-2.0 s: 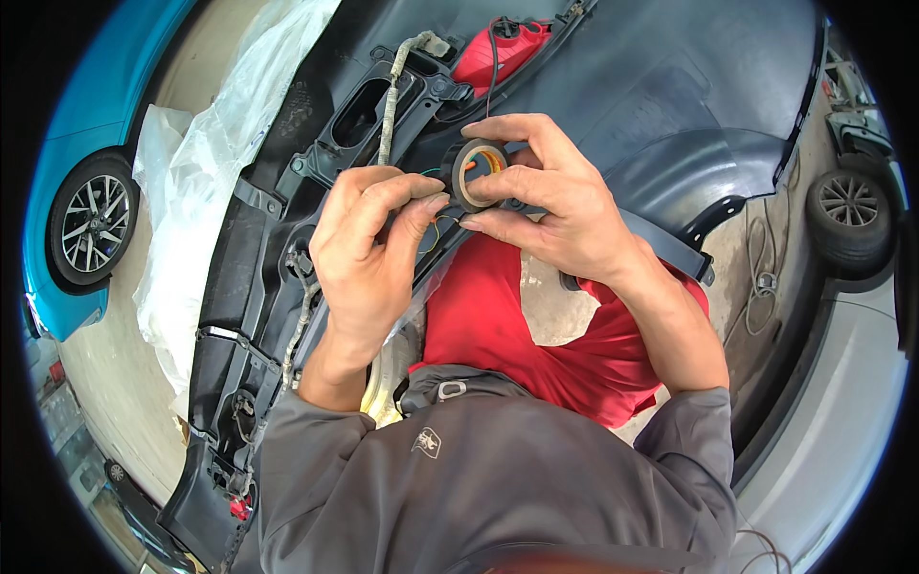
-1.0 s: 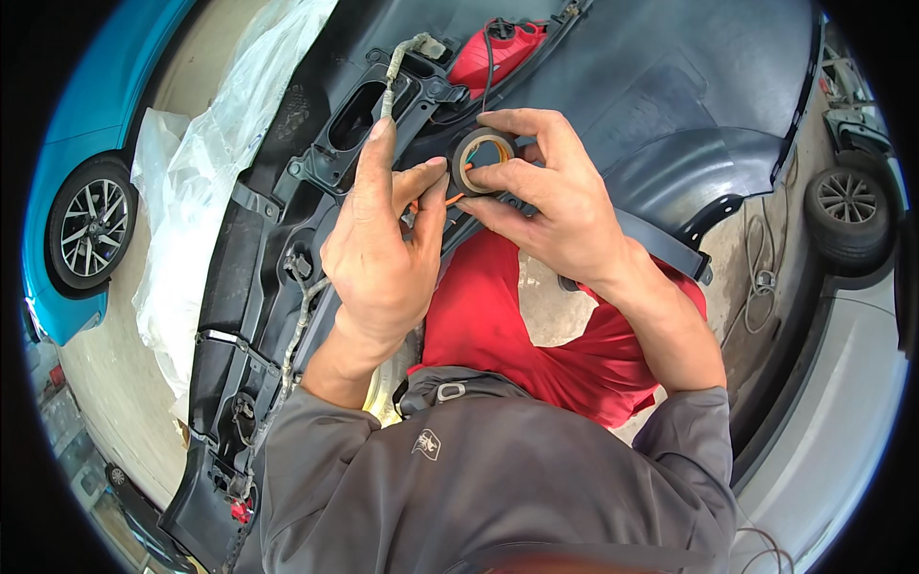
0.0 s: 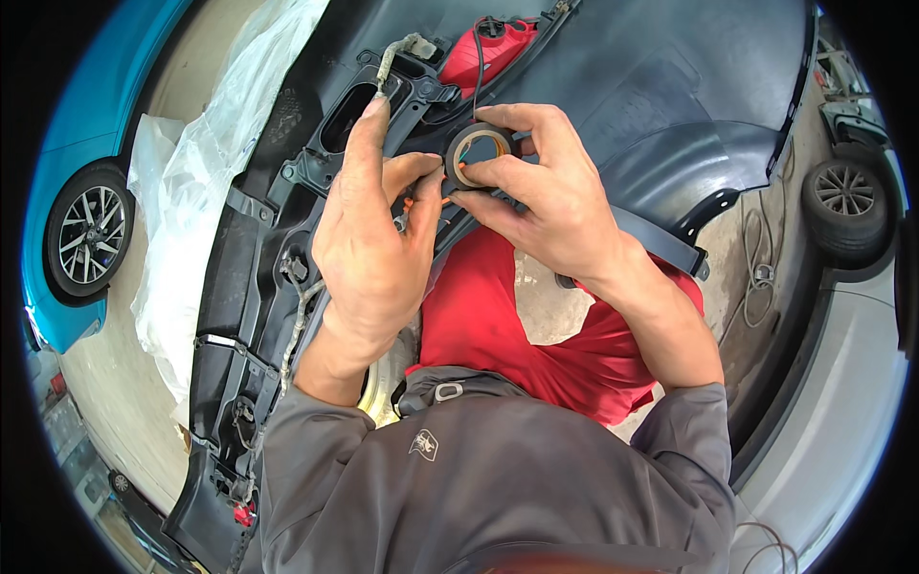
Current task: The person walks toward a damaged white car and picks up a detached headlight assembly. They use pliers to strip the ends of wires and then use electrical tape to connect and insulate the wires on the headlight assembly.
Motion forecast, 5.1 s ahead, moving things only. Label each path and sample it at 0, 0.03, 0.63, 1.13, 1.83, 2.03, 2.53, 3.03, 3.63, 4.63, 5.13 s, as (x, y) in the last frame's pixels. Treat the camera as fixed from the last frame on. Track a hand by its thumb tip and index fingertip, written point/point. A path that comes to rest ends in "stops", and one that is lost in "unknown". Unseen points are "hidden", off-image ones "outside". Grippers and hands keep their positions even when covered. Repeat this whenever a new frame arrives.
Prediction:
black electrical tape roll: (478, 156) (478, 156) (481, 158) (475, 171) (486, 184) (500, 182) (530, 178) (500, 167) (489, 166) (470, 158) (446, 126)
left hand: (426, 170)/(371, 93) (426, 169)/(374, 93) (432, 179)/(427, 155) (428, 184)/(418, 173) (443, 198)/(424, 152) (445, 195)/(428, 163) (437, 172)/(430, 148) (456, 166)/(449, 151) (458, 163)/(454, 149) (452, 148)/(446, 137) (452, 143)/(447, 131)
right hand: (470, 197)/(472, 167) (471, 197)/(472, 167) (473, 197)/(478, 170) (465, 211)/(469, 184) (465, 213)/(497, 200) (479, 210)/(514, 199) (513, 178)/(517, 178) (480, 138)/(477, 144) (470, 139)/(470, 136) (465, 130)/(457, 125) (468, 130)/(462, 122)

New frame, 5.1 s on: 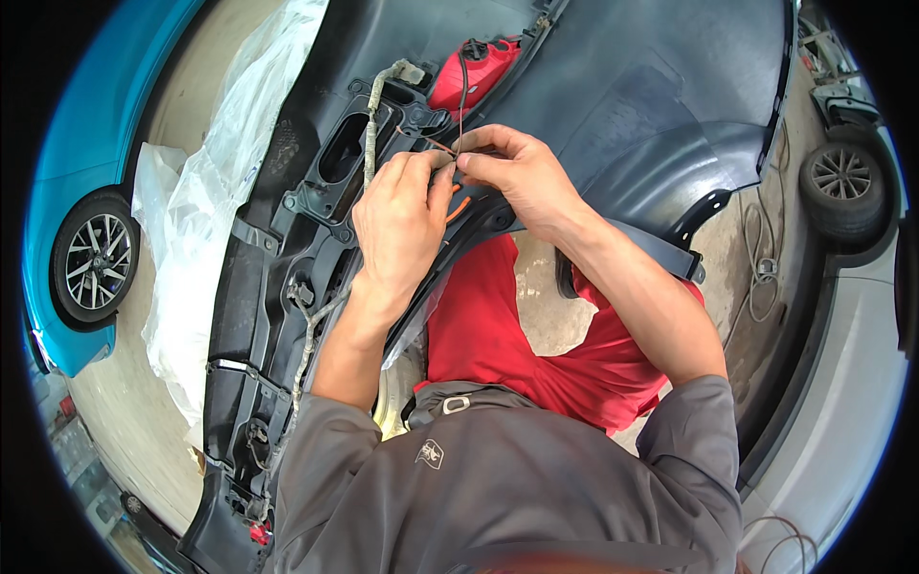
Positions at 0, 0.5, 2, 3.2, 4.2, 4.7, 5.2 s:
black electrical tape roll: (437, 152) (427, 141) (431, 143) (433, 132) (430, 180) (431, 153) (413, 142)
left hand: (443, 168)/(438, 157) (437, 154)/(397, 133) (471, 182)/(436, 125) (457, 160)/(421, 114) (453, 210)/(453, 179) (450, 179)/(413, 132) (441, 160)/(396, 117)
right hand: (459, 154)/(453, 146) (462, 145)/(455, 145) (458, 139)/(447, 130) (476, 137)/(472, 140) (448, 148)/(448, 148) stops

